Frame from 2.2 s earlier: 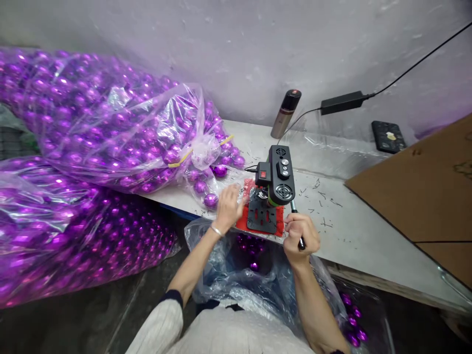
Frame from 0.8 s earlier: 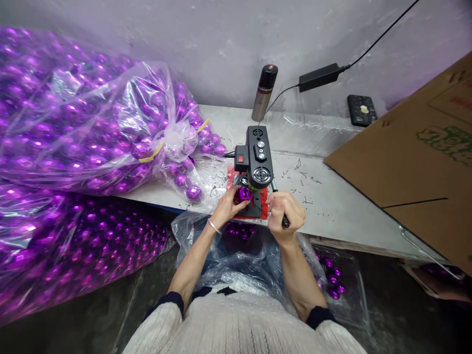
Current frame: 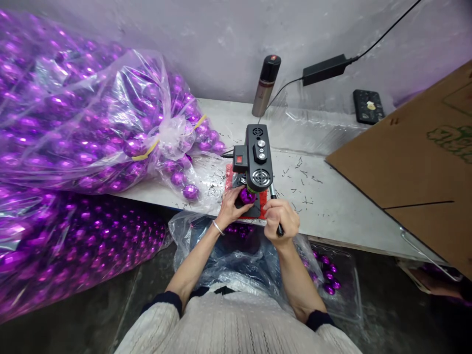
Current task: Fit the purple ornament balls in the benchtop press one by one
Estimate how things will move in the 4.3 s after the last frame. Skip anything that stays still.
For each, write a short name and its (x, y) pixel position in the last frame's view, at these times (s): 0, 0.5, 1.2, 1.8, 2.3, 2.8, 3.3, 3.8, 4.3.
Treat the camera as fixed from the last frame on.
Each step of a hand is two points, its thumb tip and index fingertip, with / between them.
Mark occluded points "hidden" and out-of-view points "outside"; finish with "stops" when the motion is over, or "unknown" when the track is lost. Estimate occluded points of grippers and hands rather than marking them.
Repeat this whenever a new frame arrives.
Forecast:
shiny purple ornament ball: (247, 197) (247, 197) (247, 195) (249, 222) hidden hidden hidden hidden hidden
shiny purple ornament ball: hidden hidden hidden hidden (204, 148) (229, 184) (242, 193) (246, 197) (247, 198)
left hand: (253, 205)/(246, 188) (253, 205)/(246, 189) (253, 205)/(246, 188) (239, 210)/(233, 188) (210, 153)/(203, 141) (226, 180)/(228, 180) (248, 200)/(238, 187) (252, 205)/(245, 187) (253, 206)/(246, 188)

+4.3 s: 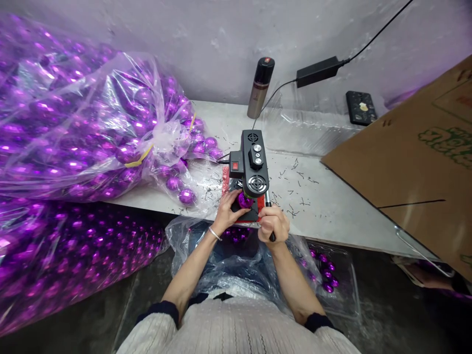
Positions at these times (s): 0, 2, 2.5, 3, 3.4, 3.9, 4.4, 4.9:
shiny purple ornament ball: hidden hidden (234, 199) (242, 202) stops
black press lever handle: (272, 235) (279, 232) (284, 231) (282, 232) (281, 234) (281, 234) (272, 235) (271, 234)
right hand: (265, 222)/(259, 225) (270, 213)/(263, 224) (273, 208)/(265, 220) (271, 210)/(263, 222) (270, 212)/(263, 224) (270, 213)/(263, 222) (266, 219)/(258, 225) (266, 223)/(257, 224)

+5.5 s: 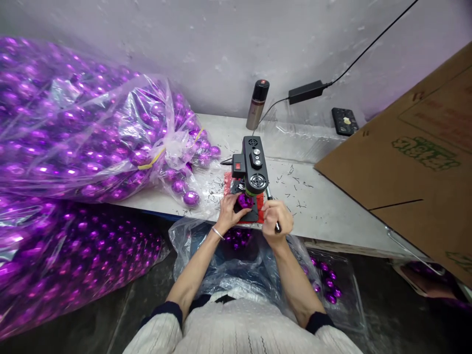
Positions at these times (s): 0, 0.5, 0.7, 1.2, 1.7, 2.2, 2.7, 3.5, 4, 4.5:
shiny purple ornament ball: (245, 201) (245, 225) (239, 252) hidden hidden hidden hidden hidden hidden hidden
shiny purple ornament ball: hidden hidden hidden (215, 173) (223, 196) (223, 193) (226, 193) (245, 201) stops
left hand: (250, 208)/(242, 194) (230, 200)/(225, 185) (209, 169)/(202, 160) (215, 167)/(214, 167) (223, 191)/(222, 185) (228, 195)/(224, 187) (226, 191)/(224, 184) (251, 209)/(243, 192) stops
right hand: (269, 209)/(261, 218) (269, 207)/(263, 220) (269, 208)/(263, 219) (269, 208)/(263, 219) (270, 206)/(263, 217) (269, 207)/(263, 218) (272, 203)/(265, 215) (271, 203)/(265, 215) (266, 216)/(259, 220) (265, 219)/(258, 221)

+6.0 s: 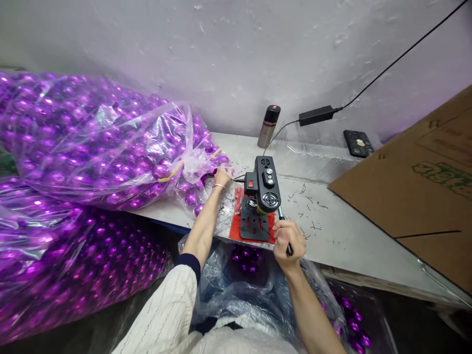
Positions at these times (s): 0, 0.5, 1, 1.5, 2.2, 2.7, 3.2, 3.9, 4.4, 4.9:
shiny purple ornament ball: hidden (227, 183) (247, 214) (252, 216) (257, 218) (258, 217) (257, 217) (257, 218) (262, 269) hidden
left hand: (232, 168)/(230, 167) (231, 181)/(228, 176) (246, 213)/(244, 204) (251, 219)/(248, 208) (259, 223)/(254, 209) (260, 225)/(254, 210) (260, 225)/(255, 210) (259, 223)/(255, 210) (242, 224)/(236, 206) (220, 174)/(213, 165)

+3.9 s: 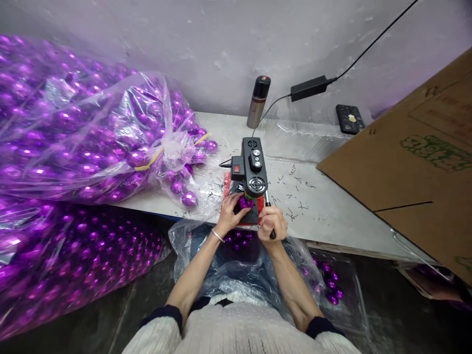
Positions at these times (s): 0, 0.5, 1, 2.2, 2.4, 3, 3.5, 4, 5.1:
shiny purple ornament ball: (245, 202) (250, 251) hidden hidden hidden hidden hidden hidden hidden
black press lever handle: (272, 234) (278, 231) (276, 231) (286, 226) (286, 227) (276, 233) (272, 234) (269, 233) (278, 230)
left hand: (249, 206)/(244, 193) (232, 208)/(225, 191) (207, 158)/(200, 148) (249, 209)/(241, 194) (249, 211)/(243, 195) (250, 209)/(244, 193) (250, 210)/(243, 194) (250, 209)/(243, 194) (198, 167)/(194, 153)
right hand: (267, 218)/(260, 224) (268, 213)/(262, 223) (268, 213)/(261, 224) (275, 204)/(267, 217) (274, 205)/(266, 217) (267, 215)/(261, 222) (267, 221)/(259, 224) (263, 222)/(257, 224) (269, 212)/(261, 223)

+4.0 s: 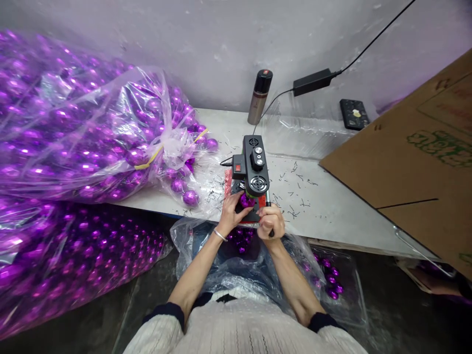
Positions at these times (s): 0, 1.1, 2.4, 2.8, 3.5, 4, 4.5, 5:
shiny purple ornament ball: hidden hidden (204, 165) (220, 191) (230, 202) (238, 198) (245, 200) (246, 201)
black press lever handle: (271, 232) (280, 229) (278, 230) (281, 230) (288, 225) (289, 225) (287, 228) (277, 233)
left hand: (251, 208)/(244, 193) (199, 166)/(194, 151) (210, 165)/(202, 156) (215, 184)/(218, 185) (227, 197)/(228, 195) (244, 203)/(234, 192) (255, 209)/(247, 194) (255, 210)/(244, 195)
right hand: (265, 222)/(258, 224) (271, 211)/(263, 222) (270, 211)/(264, 223) (270, 210)/(265, 222) (275, 203)/(268, 217) (277, 203)/(270, 217) (275, 205)/(267, 218) (269, 216)/(262, 223)

